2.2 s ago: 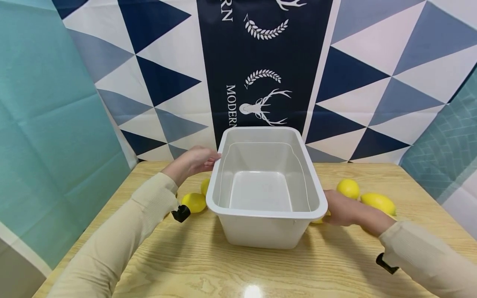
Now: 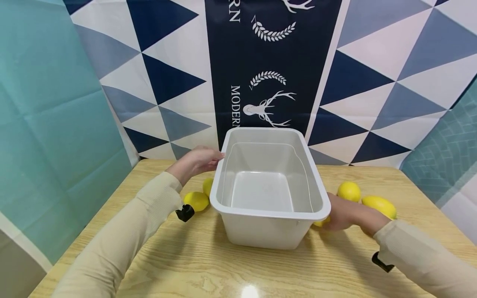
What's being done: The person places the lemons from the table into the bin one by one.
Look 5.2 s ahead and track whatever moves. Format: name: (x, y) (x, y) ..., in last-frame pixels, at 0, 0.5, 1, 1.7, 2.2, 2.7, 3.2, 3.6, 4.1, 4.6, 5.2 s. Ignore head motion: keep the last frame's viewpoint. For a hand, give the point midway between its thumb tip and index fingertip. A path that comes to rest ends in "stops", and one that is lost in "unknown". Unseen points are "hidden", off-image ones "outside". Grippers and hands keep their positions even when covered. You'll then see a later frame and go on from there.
yellow lemon: hidden hidden (331, 206) (332, 198) (333, 193) (337, 186) (340, 182) (338, 177) (335, 168) (333, 161) (329, 158)

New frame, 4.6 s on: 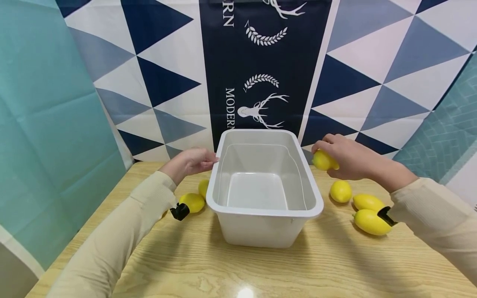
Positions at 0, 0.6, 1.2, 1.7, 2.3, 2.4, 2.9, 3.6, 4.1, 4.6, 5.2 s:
yellow lemon: (325, 161) (321, 158) (314, 155) (311, 152) (305, 150) (304, 151) (296, 151) (284, 148) (274, 147) (266, 146) (256, 148)
right hand: (329, 165) (325, 163) (318, 159) (315, 157) (310, 156) (309, 156) (300, 156) (291, 155) (281, 152) (273, 151) (263, 154)

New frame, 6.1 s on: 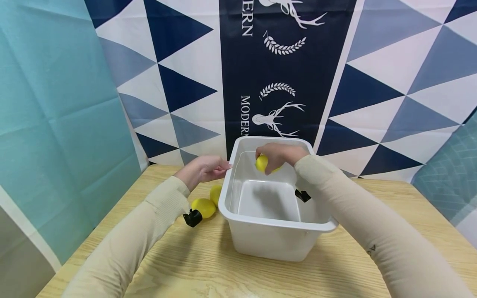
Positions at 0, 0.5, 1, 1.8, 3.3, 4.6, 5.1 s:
yellow lemon: (265, 163) (264, 165) (279, 188) stops
right hand: (270, 167) (269, 168) (266, 163) (291, 158) (337, 168) (376, 204) (386, 220)

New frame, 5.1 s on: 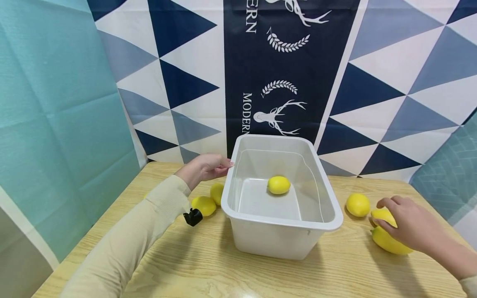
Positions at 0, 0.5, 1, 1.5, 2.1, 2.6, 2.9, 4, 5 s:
yellow lemon: (391, 240) (391, 240) (388, 239) (382, 242) (378, 243) (376, 243) (374, 242) (368, 229) (361, 217)
right hand: (386, 218) (391, 234) (389, 236) (381, 238) (378, 241) (376, 244) (375, 244) (368, 233) (360, 221)

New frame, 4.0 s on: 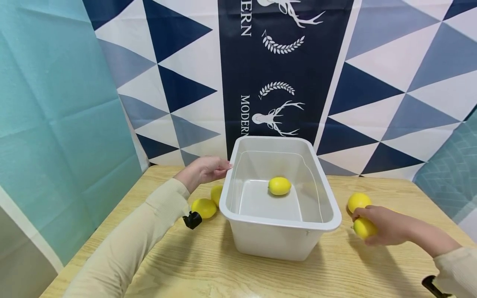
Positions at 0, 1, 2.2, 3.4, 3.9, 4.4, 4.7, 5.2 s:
yellow lemon: (367, 228) (360, 216) (348, 192) (349, 170) (339, 163) (328, 159) (321, 154) (301, 146)
right hand: (369, 233) (360, 221) (346, 196) (347, 176) (339, 169) (329, 165) (322, 160) (303, 153)

